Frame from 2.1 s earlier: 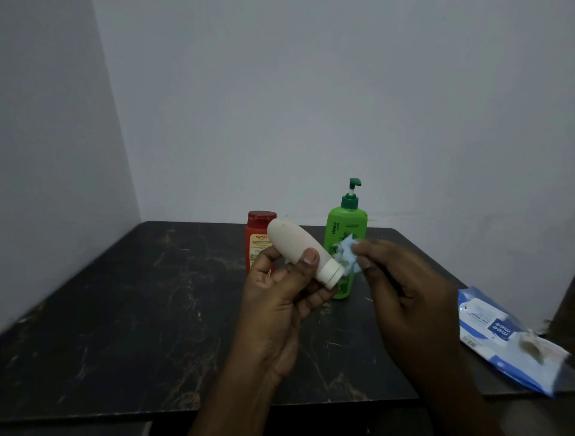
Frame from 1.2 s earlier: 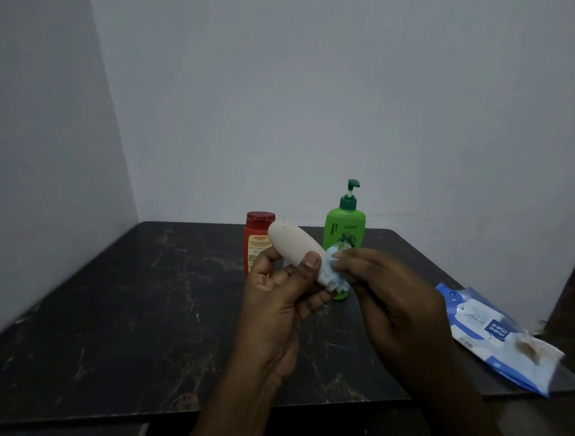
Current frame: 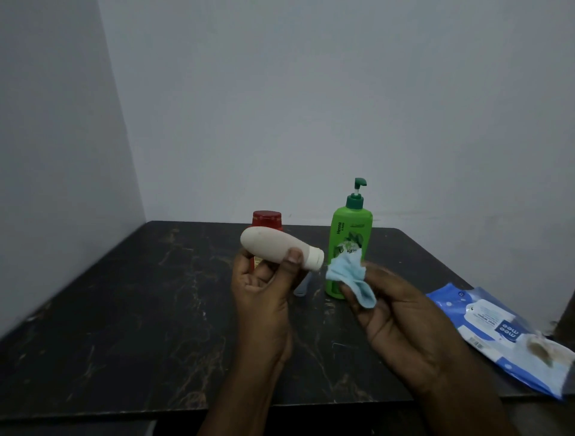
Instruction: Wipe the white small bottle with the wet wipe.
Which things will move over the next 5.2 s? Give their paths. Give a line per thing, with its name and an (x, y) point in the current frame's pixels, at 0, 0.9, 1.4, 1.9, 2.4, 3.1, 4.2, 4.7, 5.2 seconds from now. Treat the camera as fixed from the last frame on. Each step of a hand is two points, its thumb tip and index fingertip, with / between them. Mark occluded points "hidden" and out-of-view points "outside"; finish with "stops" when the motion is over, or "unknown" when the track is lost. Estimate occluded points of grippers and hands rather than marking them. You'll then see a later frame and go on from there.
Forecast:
small white bottle: (280, 246) (312, 262) (308, 258) (310, 257) (313, 258) (310, 256) (339, 248) (353, 263) (357, 266)
light blue wet wipe: (350, 275) (343, 258) (331, 264) (324, 266) (332, 261) (386, 241) (329, 277) (387, 242) (388, 241)
left hand: (299, 259)/(269, 234) (313, 257)/(322, 251) (307, 253)/(316, 249) (311, 255)/(322, 250) (315, 254)/(321, 250) (298, 247)/(313, 244) (320, 271)/(330, 255) (347, 281)/(358, 273) (368, 301)/(348, 263)
right hand: (363, 268)/(344, 256) (362, 276)/(355, 255) (342, 290)/(329, 275) (338, 293)/(326, 278) (346, 287)/(334, 271) (399, 257)/(402, 230) (350, 288)/(336, 271) (411, 259)/(400, 239) (410, 259)/(399, 237)

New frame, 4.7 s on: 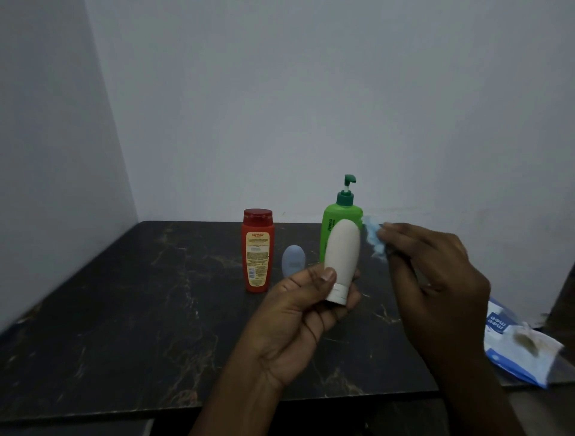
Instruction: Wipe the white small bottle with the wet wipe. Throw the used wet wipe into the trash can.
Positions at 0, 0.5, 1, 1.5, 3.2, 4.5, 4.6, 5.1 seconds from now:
small white bottle: (341, 259) (345, 262) (345, 267) (341, 280) (206, 240) (215, 268) stops
light blue wet wipe: (375, 237) (375, 236) (365, 242) (345, 254) (375, 246) (396, 248) (395, 249) (387, 251)
left hand: (335, 277)/(347, 268) (355, 296)/(337, 259) (355, 296)/(321, 243) (344, 284)/(323, 225) (213, 252)/(210, 240) (216, 282)/(210, 258) stops
right hand: (398, 254)/(387, 234) (397, 254)/(386, 232) (389, 255)/(379, 234) (362, 264)/(353, 247) (392, 250)/(379, 237) (406, 222)/(398, 208) (409, 248)/(395, 235) (401, 252)/(387, 239)

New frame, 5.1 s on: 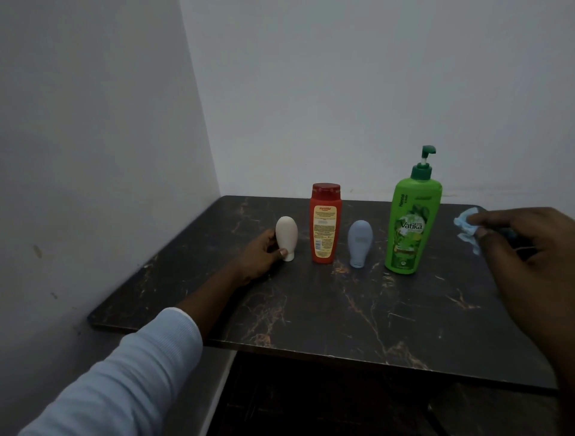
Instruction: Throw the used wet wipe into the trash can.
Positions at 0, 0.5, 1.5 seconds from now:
light blue wet wipe: (467, 227) (468, 236) outside
left hand: (287, 251)/(283, 230) (270, 216)/(245, 201) outside
right hand: (485, 228)/(469, 215) (490, 242)/(476, 224) outside

